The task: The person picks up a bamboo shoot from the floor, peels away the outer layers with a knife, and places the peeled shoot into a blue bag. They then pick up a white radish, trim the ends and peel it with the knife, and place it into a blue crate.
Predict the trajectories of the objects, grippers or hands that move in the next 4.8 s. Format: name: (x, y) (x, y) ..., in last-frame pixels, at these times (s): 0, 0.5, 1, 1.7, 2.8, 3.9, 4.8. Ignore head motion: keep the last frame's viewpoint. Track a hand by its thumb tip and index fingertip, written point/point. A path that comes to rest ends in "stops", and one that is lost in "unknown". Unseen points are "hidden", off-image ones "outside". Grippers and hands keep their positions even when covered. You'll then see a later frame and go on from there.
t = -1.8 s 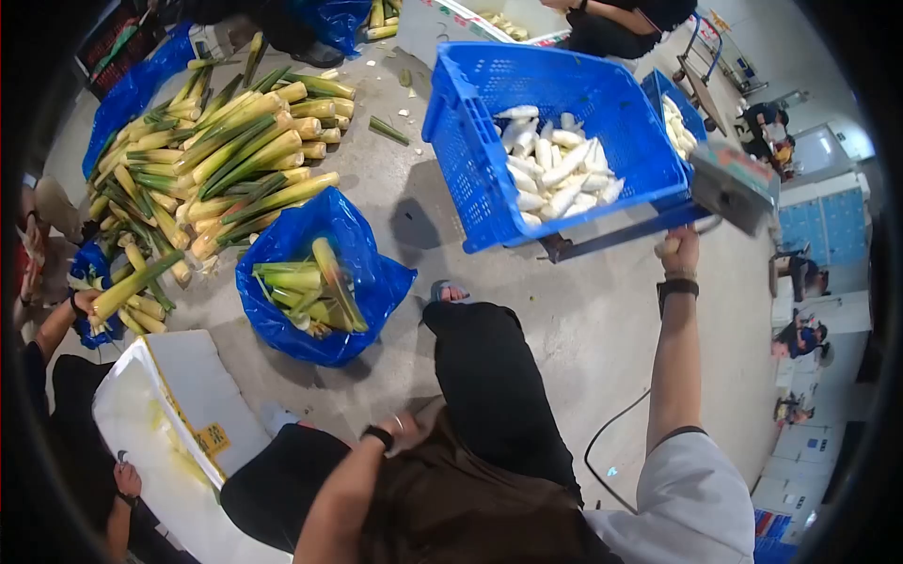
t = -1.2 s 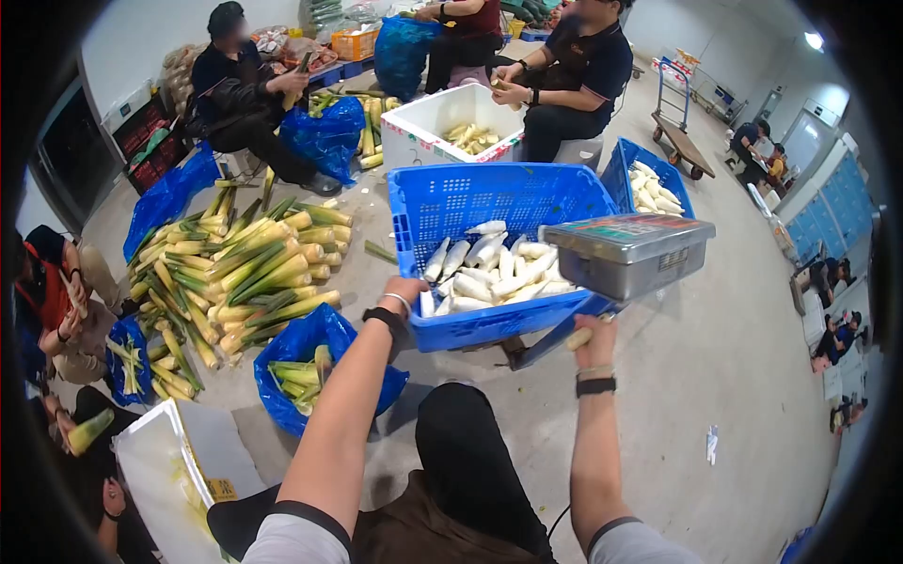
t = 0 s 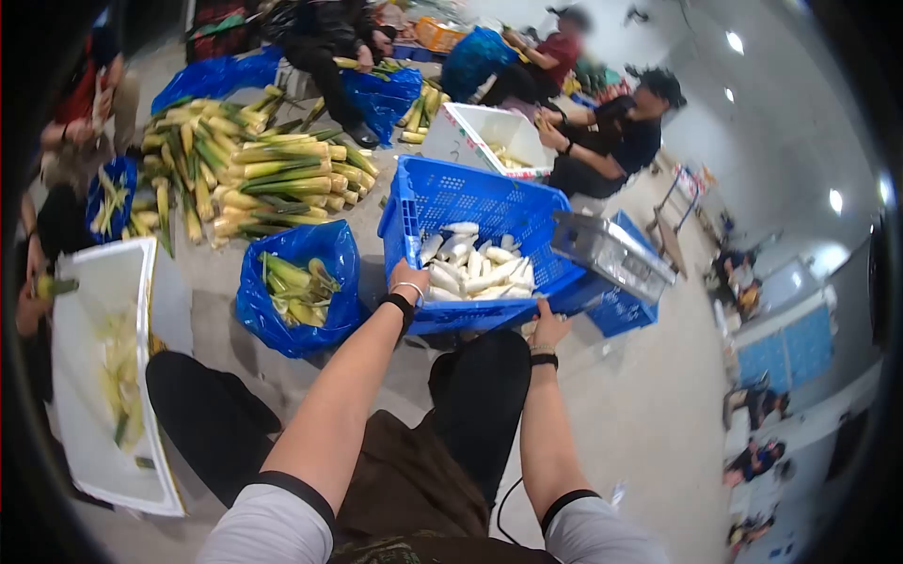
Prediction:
blue perforated plastic crate: (473, 244) (465, 254) (473, 242) (464, 241) (450, 232) (421, 208) (423, 195)
platform scale with blue post and metal display: (581, 289) (578, 292) (575, 298) (569, 291) (553, 276) (526, 231) (502, 210)
curved knife with wooden handle: hidden hidden (558, 319) (553, 325) (551, 310) (539, 255) hidden
left hand: (421, 272)/(413, 264) (426, 295)/(410, 285) (423, 242)/(406, 207) (541, 323)/(532, 308) (523, 321)/(509, 292) (509, 269)/(492, 245) (301, 341)/(282, 312)
right hand: (539, 297)/(556, 297) (538, 301)/(550, 298) (581, 295)/(573, 296) (564, 299)/(558, 296) (544, 287)/(548, 287) (535, 233)/(538, 234) (510, 193)/(530, 200)

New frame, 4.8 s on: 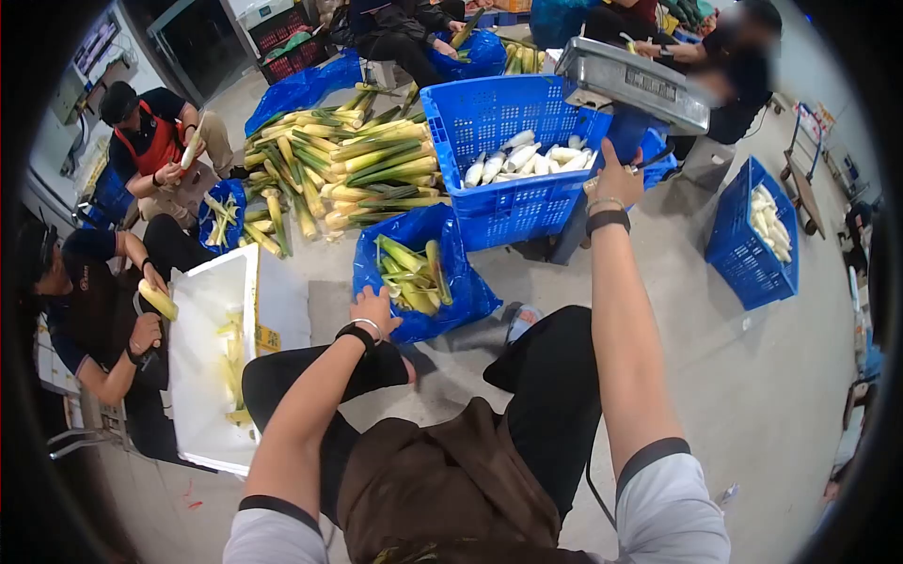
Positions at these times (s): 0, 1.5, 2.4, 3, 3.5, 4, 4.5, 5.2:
blue perforated plastic crate: (519, 158) (554, 153) (579, 162) stops
platform scale with blue post and metal display: (610, 162) (657, 185) (641, 197) stops
curved knife with wooden handle: hidden (665, 198) (559, 190) (471, 191) (416, 243) (432, 291) (429, 231) (377, 336)
blue plastic bag of husks: (419, 275) (400, 311) (400, 310) (397, 306) (404, 325) (404, 323) (382, 328) (382, 328)
bamboo shoot: (436, 268) (436, 268) (436, 268) (436, 268) (436, 268) (436, 268) (409, 283) (359, 354)
left hand: (401, 322)/(382, 295) (346, 350)/(348, 348) (394, 338)/(384, 327) (410, 370)/(410, 333) (411, 348)/(401, 356) (357, 307)/(343, 307) (352, 316)/(354, 283) (372, 384)/(361, 363)
right hand: (604, 140)/(632, 146) (660, 163)/(676, 166) (629, 186)/(634, 190) (487, 208)/(490, 204) (407, 274)/(433, 268) (426, 312)/(440, 312) (433, 224)/(410, 282) (385, 341)/(383, 338)

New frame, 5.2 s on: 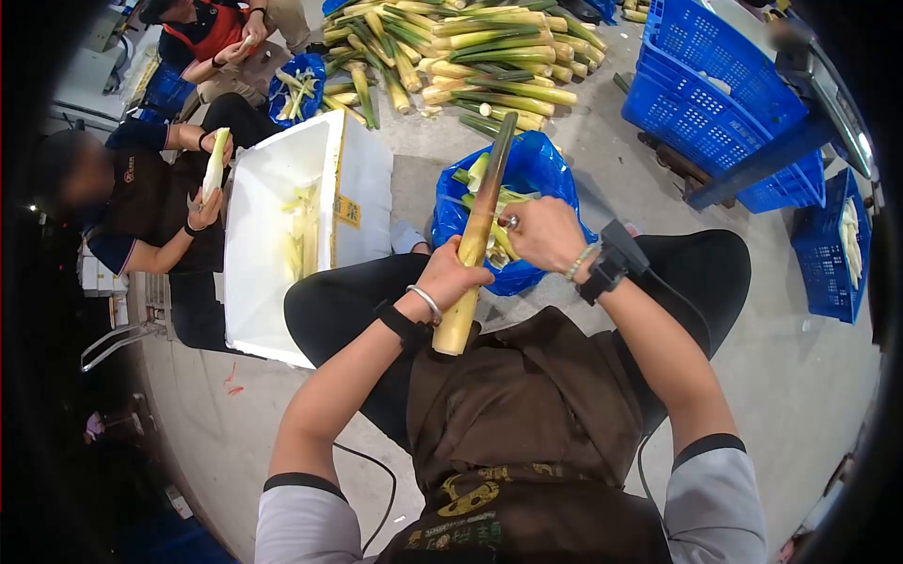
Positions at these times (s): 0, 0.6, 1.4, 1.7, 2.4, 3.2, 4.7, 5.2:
curved knife with wooden handle: (505, 221) (494, 237) (486, 184) (480, 152) (460, 249) (478, 105) (527, 119) (535, 101)
bamboo shoot: (476, 240) (480, 254) (466, 246) (416, 170) (378, 150) (420, 160) (503, 158) (491, 139)
left hand: (488, 277)/(477, 250) (485, 277)/(477, 262) (481, 219)/(474, 218) (372, 136)/(423, 141) (324, 130)/(378, 124) (375, 122)/(425, 117) (491, 158)/(492, 178) (463, 144)/(487, 161)
right hand: (516, 228)/(510, 225) (506, 248)/(511, 251) (501, 253)/(513, 255) (465, 155)/(474, 178) (464, 277)/(482, 284) (450, 153)/(457, 121) (506, 151)/(513, 148) (503, 131)/(501, 128)

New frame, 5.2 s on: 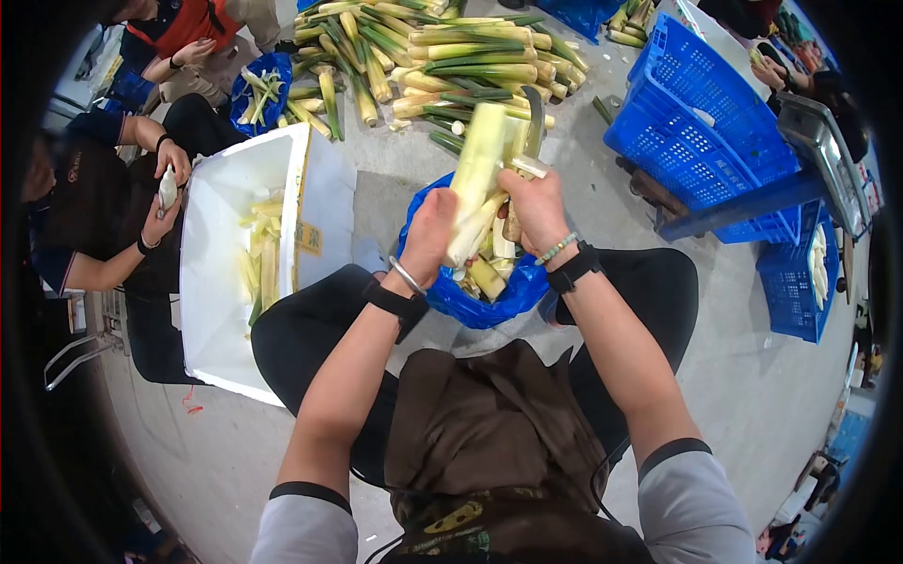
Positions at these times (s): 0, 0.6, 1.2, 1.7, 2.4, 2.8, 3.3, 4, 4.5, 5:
curved knife with wooden handle: (533, 144) (533, 151) (552, 168) (502, 158) (526, 151) (536, 158) (564, 134) (516, 147) (541, 146) (539, 146)
bamboo shoot: (476, 176) (455, 178) (388, 205) (457, 200) (472, 196) (455, 186) (360, 177) (477, 203) (485, 194) (476, 228)
left hand: (451, 189)/(473, 206) (471, 198)/(462, 188) (398, 188)/(405, 185) (452, 203)/(460, 196) (468, 221)/(475, 208) (444, 193)/(472, 193) (368, 174)/(390, 167) (475, 226)/(472, 213) (483, 229)/(461, 212) (481, 236)/(480, 227)
right hand: (495, 175)/(492, 170) (487, 192)/(491, 179) (526, 192)/(538, 187) (473, 187)/(473, 192) (495, 189)/(487, 187) (505, 176)/(492, 176) (527, 166)/(519, 164) (489, 193)/(485, 184) (501, 179)/(501, 176) (511, 184)/(516, 164)

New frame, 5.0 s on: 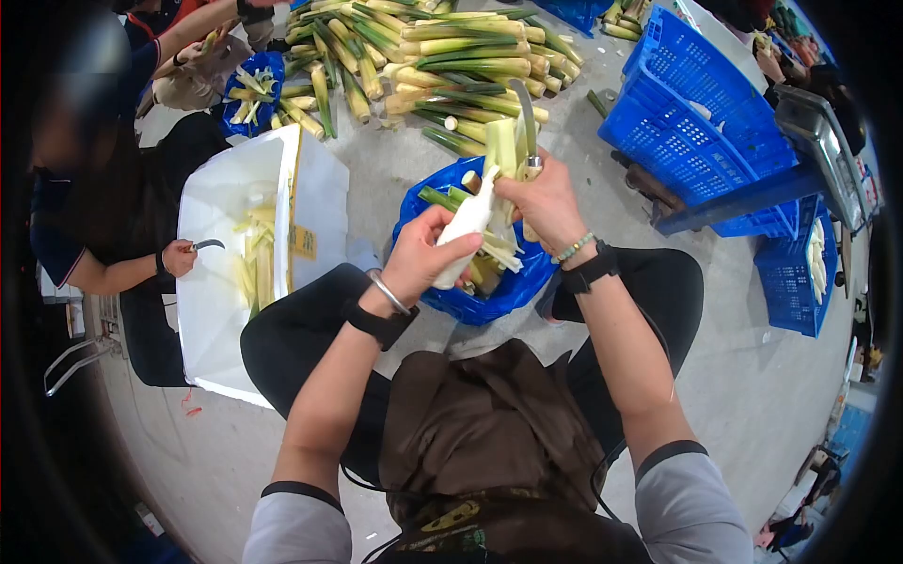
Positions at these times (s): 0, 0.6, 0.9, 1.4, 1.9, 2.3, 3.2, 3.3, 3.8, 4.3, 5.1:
curved knife with wooden handle: (531, 141) (487, 157) (487, 166) (484, 165) (482, 168) (494, 151) (483, 162) (490, 157) (461, 183) (480, 164) (498, 147)
bamboo shoot: (467, 226) (421, 199) (436, 196) (435, 209) (445, 230) (421, 213) (416, 208) (415, 202) (426, 209) (394, 195) (422, 204)
left hand: (472, 233)/(472, 224) (408, 203)/(423, 185) (453, 232)/(436, 187) (451, 240)/(433, 192) (450, 226)/(439, 208) (449, 234)/(418, 191) (437, 231)/(430, 182) (441, 227)/(429, 180) (448, 240)/(444, 191) (394, 202)/(395, 166) (433, 213)/(425, 178)
right hand: (503, 180)/(508, 159) (455, 196)/(462, 194) (458, 206)/(461, 207) (454, 205)/(456, 207) (463, 206)/(463, 207) (467, 195)/(469, 198) (460, 205)/(463, 203) (461, 195)/(459, 195) (456, 212)/(473, 210) (452, 201)/(456, 188) (484, 182)/(497, 169)

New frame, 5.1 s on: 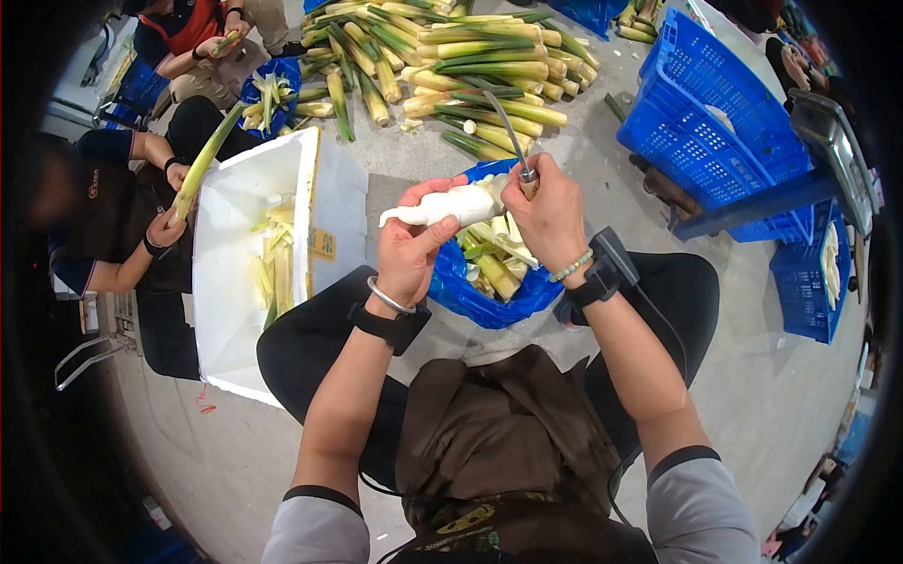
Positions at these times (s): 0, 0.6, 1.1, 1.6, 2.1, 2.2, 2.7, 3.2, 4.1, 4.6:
curved knife with wooden handle: (519, 152) (529, 151) (493, 204) (461, 197) (508, 179) (509, 177) (534, 153) (503, 185) (519, 199) (463, 208)
bamboo shoot: (444, 209) (432, 207) (422, 214) (426, 222) (412, 209) (416, 211) (437, 224) (430, 213) (417, 197) (442, 211)
left hand: (456, 218)/(448, 183) (431, 203)/(443, 190) (444, 208)/(445, 188) (460, 225)/(449, 200) (435, 230)/(414, 189) (441, 232)/(419, 191) (457, 261)/(437, 222) (437, 212)/(425, 200) (380, 189)/(419, 189) (410, 197)/(446, 202)
right hand: (506, 187)/(519, 175) (506, 181)/(505, 183) (467, 224)/(472, 191) (476, 216)/(483, 202) (498, 200)/(503, 188) (485, 206)/(488, 184) (505, 186)/(499, 187) (482, 203)/(494, 189) (498, 197)/(503, 190) (479, 222)/(493, 206)

